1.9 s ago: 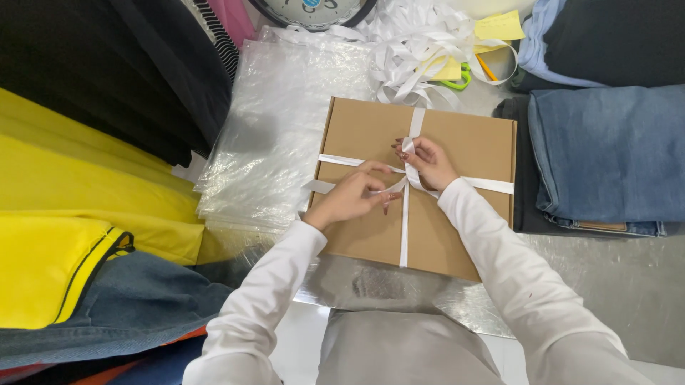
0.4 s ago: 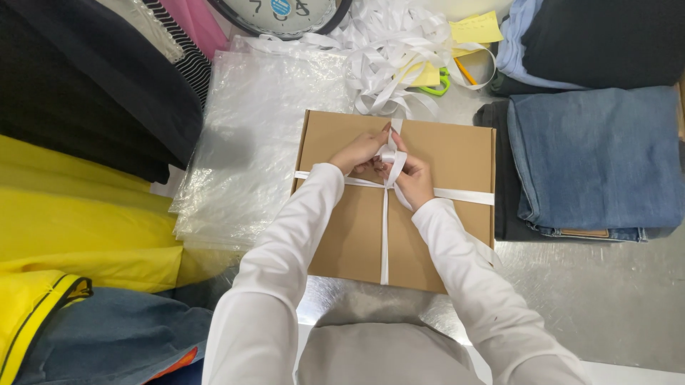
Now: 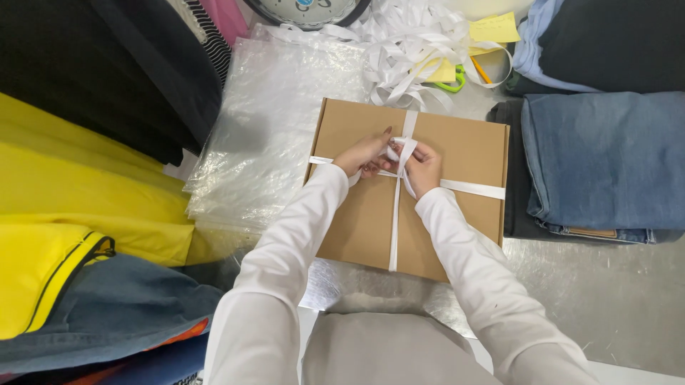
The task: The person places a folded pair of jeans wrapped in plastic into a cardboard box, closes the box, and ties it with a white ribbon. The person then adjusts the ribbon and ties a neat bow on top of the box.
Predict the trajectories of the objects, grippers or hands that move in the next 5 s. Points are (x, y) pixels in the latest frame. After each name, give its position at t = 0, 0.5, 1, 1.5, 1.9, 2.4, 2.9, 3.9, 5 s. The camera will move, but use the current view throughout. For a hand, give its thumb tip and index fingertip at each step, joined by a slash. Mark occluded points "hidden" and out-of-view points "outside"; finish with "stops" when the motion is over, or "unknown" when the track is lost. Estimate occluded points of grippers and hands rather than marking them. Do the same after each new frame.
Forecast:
left hand: (393, 126)/(393, 147) (364, 167)/(367, 176) (377, 172)/(378, 142) (385, 160)/(385, 159) (382, 155)/(380, 164) (352, 181)/(353, 204) (393, 169)/(386, 166) (385, 163)/(388, 161) (380, 144)/(378, 155)
right hand: (389, 145)/(397, 137) (389, 141)/(397, 137) (392, 138)/(399, 134) (393, 138)/(400, 135) (396, 139)/(401, 138) (392, 139)/(399, 136) (391, 140)/(398, 137) (392, 153)/(391, 143) (393, 157)/(385, 151)

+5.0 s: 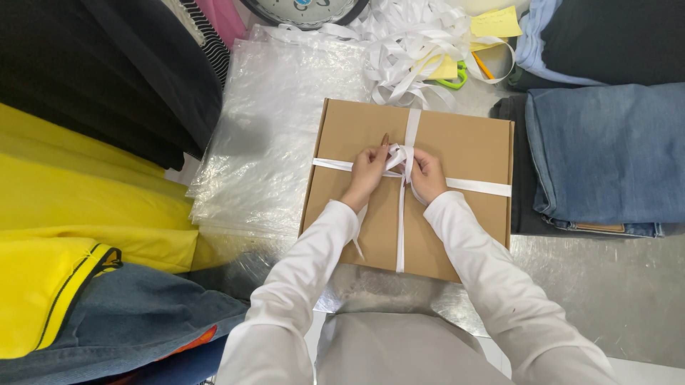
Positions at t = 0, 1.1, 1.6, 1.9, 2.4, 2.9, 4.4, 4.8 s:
white ribbon: (405, 167) (410, 163) (413, 164) (416, 161) (415, 163) (418, 167) (415, 173) (416, 178)
right hand: (403, 156)/(395, 149) (421, 157)/(412, 155) (426, 158)/(417, 151) (437, 156)/(434, 151) (438, 157)/(426, 167) (442, 159)/(433, 155) (449, 164)/(453, 159) (434, 153)/(432, 163)

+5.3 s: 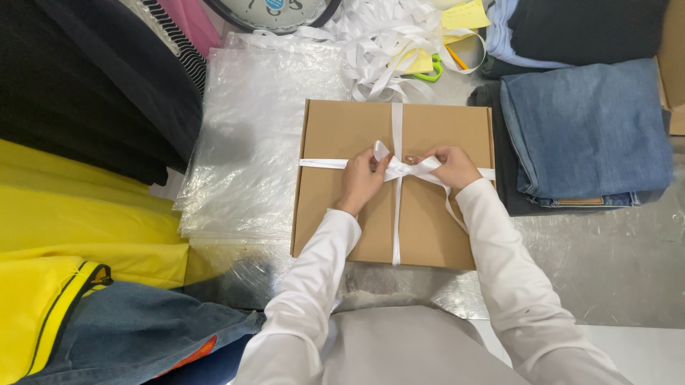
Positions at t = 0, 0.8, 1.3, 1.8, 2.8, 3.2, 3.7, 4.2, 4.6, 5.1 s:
left hand: (389, 158)/(382, 163) (372, 164)/(374, 161) (378, 159)/(379, 157) (375, 162)/(374, 163) (377, 159)/(375, 162) (376, 159)/(374, 163) (376, 159)/(374, 161) (375, 160)/(373, 164) (370, 163)/(369, 163) (374, 154)/(371, 165)
right hand: (416, 165)/(418, 159) (437, 157)/(434, 151) (425, 155)/(422, 149) (439, 154)/(443, 149) (411, 178)/(414, 162) (419, 178)/(427, 170) (420, 172)/(426, 162) (430, 157)/(433, 153) (435, 156)/(439, 155) (440, 146)/(443, 152)

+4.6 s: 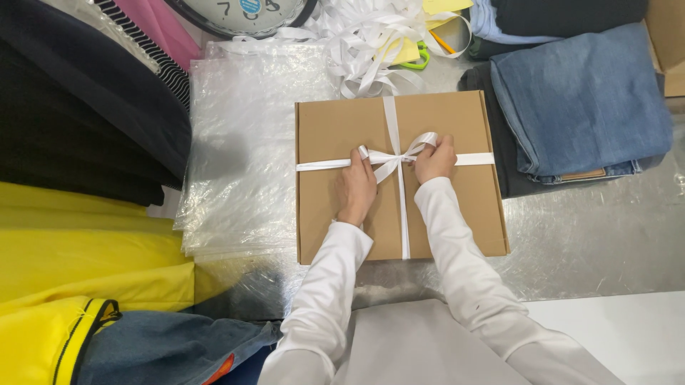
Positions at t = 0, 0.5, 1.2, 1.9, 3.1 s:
left hand: (365, 161)/(364, 160) (368, 151)/(366, 162) (419, 174)/(420, 154) (416, 195)/(417, 191) (434, 200)/(416, 160)
right hand: (430, 145)/(433, 144) (433, 134)/(437, 140) (440, 156)/(431, 151) (430, 148)/(431, 156) (420, 138)/(443, 145)

